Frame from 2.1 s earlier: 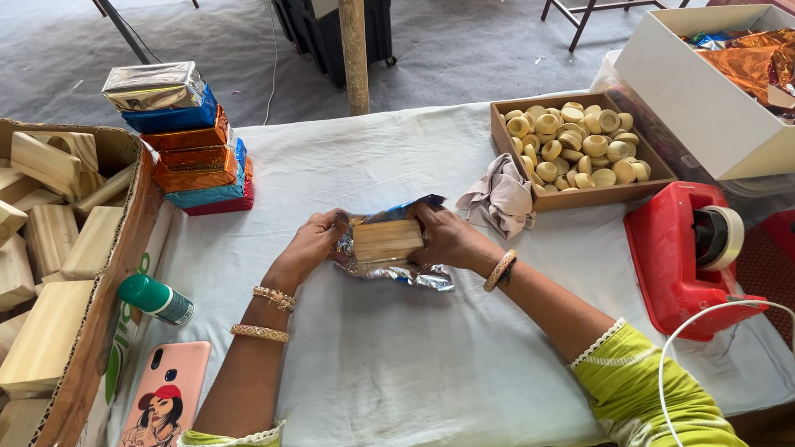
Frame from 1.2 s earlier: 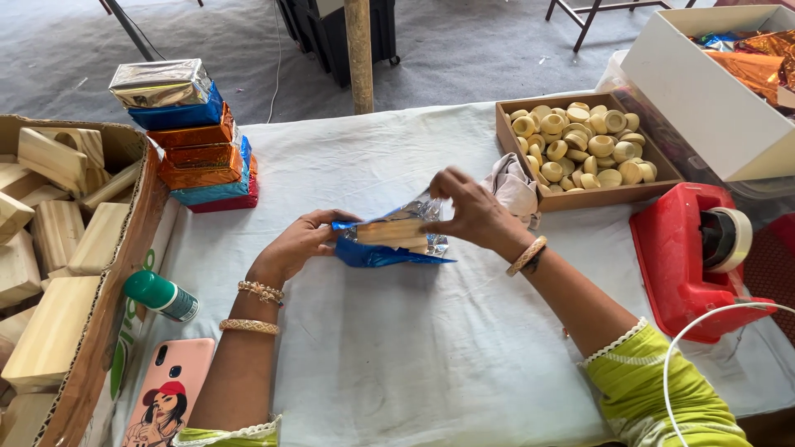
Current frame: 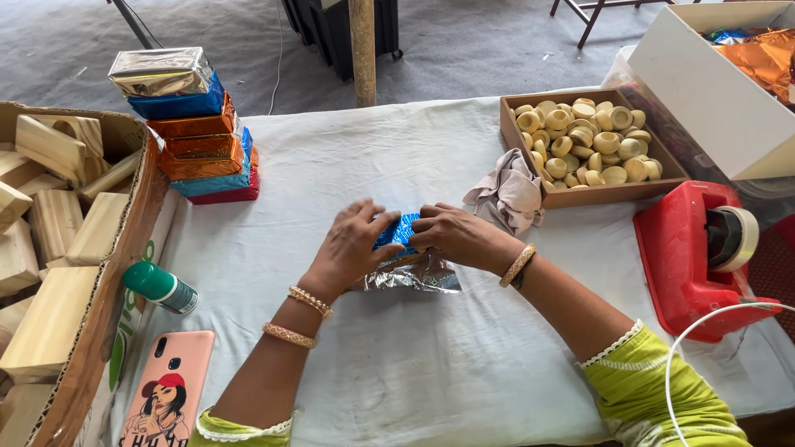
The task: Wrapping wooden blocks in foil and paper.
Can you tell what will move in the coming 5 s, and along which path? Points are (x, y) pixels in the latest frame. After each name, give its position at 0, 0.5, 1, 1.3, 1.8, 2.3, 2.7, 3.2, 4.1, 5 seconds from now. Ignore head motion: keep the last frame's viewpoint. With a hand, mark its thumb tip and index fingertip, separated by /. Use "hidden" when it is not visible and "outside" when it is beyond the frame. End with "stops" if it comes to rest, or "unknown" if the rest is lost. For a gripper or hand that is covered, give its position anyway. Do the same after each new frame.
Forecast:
blue and silver foil wrapper: (402, 250) (398, 248) (400, 246) (395, 249) (392, 239) (391, 235) stops
left hand: (399, 245)/(397, 211) (382, 262)/(398, 221) (386, 261)/(398, 223) (385, 260)/(397, 223) (385, 259)/(397, 221) (371, 256)/(392, 222) (385, 271)/(378, 238) (355, 225)/(343, 228) (347, 223)/(357, 213) (358, 216)/(344, 214)
right hand: (425, 256)/(419, 249) (427, 259)/(416, 249) (438, 231)/(456, 225) (415, 270)/(412, 261) (407, 269)/(406, 257) (406, 216)/(416, 211) (404, 214)/(417, 210) (404, 213)/(420, 211) (406, 216)/(414, 214) (405, 216)/(412, 213)

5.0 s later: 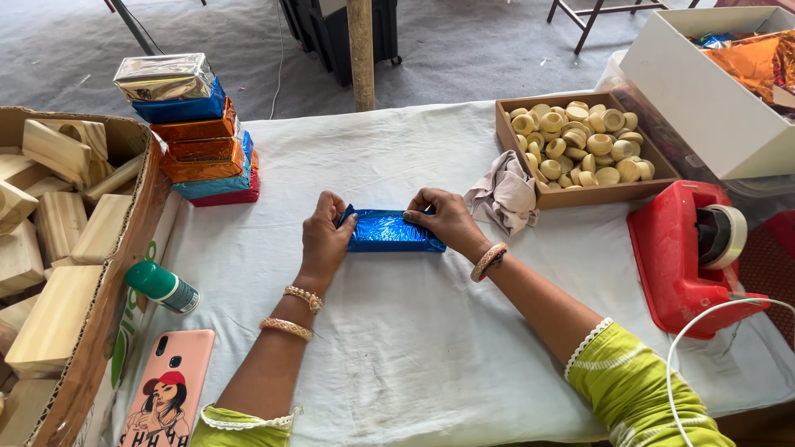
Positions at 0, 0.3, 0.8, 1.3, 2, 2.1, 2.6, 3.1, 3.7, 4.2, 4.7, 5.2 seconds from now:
left hand: (358, 215)/(344, 213) (354, 216)/(368, 200) (352, 224)/(382, 215) (353, 233)/(388, 221) (383, 229)/(384, 221) (383, 229)/(385, 221) (383, 228)/(386, 215) (384, 223)/(375, 223) (381, 223)/(372, 218) (385, 223)/(389, 225) (381, 226)/(391, 222) (377, 225)/(395, 221)
right hand: (404, 216)/(410, 213) (405, 215)/(409, 211) (407, 215)/(413, 208) (424, 221)/(430, 203) (438, 219)/(424, 222) (436, 214)/(422, 216) (432, 221)/(424, 214) (431, 216)/(435, 226) (428, 216)/(443, 229) (430, 209)/(435, 211) (430, 211)/(438, 222) (429, 215)/(439, 225)

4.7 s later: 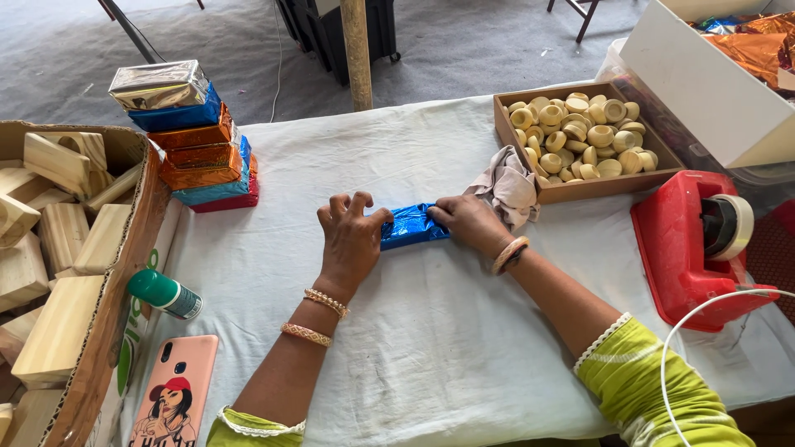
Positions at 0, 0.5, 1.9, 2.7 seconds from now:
blue and silver foil wrapper: (406, 226) (406, 227) (372, 233) (372, 234)
left hand: (380, 225)/(390, 221) (376, 224)/(395, 220) (344, 220)/(348, 210) (350, 226)/(343, 225)
right hand: (429, 208)/(438, 219) (429, 212)/(439, 222) (400, 221)/(390, 214) (399, 222)/(385, 216)

